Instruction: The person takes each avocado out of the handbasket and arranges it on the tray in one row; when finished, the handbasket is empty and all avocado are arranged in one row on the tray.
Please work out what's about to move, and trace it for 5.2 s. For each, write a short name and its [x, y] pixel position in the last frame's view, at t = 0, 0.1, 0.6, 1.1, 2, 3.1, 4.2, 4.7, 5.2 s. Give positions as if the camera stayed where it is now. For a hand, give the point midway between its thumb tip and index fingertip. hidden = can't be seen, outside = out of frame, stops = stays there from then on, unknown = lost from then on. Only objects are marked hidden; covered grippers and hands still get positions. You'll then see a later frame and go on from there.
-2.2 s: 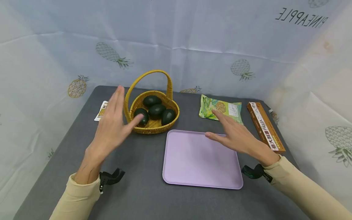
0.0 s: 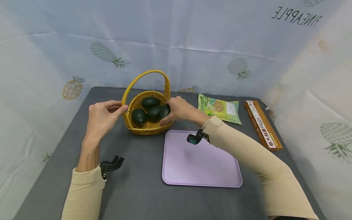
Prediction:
dark green avocado: [166, 111] [167, 113] [174, 143] [175, 150] [171, 149] stops
dark green avocado: [155, 113] [155, 113] [155, 113] [155, 113] [155, 113] [155, 113] [155, 114] [164, 108] [192, 132]
right hand: [161, 117] [163, 118] [171, 144] [171, 152] [170, 152] [159, 110] [152, 112] [164, 106] [190, 132]

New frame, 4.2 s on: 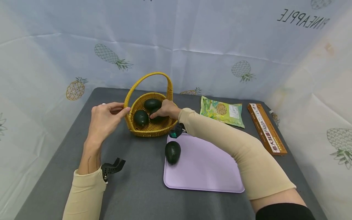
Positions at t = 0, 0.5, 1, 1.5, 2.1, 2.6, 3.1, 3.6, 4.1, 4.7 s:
dark green avocado: [157, 116] [166, 110] [194, 135] [199, 155] [196, 156] [190, 157] [198, 155] [194, 156] stops
right hand: [154, 114] [167, 108] [193, 136] [197, 155] [195, 155] [189, 158] [197, 156] [192, 155] stops

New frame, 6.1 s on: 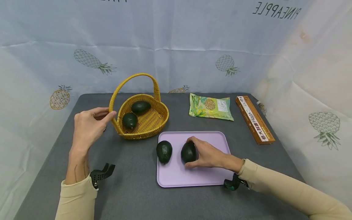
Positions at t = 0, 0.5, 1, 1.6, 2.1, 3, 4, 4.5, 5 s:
dark green avocado: [141, 107] [141, 107] [141, 107] [141, 107] [141, 107] [138, 110] [149, 103] [197, 125] [211, 152]
right hand: [185, 156] [188, 155] [185, 155] [178, 141] [143, 108] [136, 103] [150, 107] [197, 125] [211, 151]

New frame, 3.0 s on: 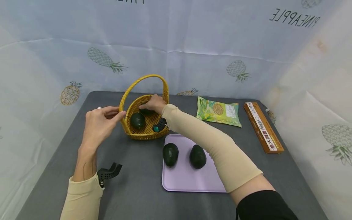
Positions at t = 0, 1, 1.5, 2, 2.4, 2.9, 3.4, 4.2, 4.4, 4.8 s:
dark green avocado: [147, 111] [159, 105] [207, 129] [219, 157] stops
right hand: [145, 103] [160, 108] [207, 130] [219, 157] [216, 158] [214, 158] [213, 159] [212, 159] [211, 158] [192, 138]

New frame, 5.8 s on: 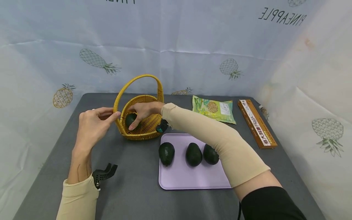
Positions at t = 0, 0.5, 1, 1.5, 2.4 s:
dark green avocado: [131, 121] [132, 120] [150, 112] [201, 120] [228, 149]
right hand: [126, 119] [127, 123] [146, 113] [201, 121] [228, 150]

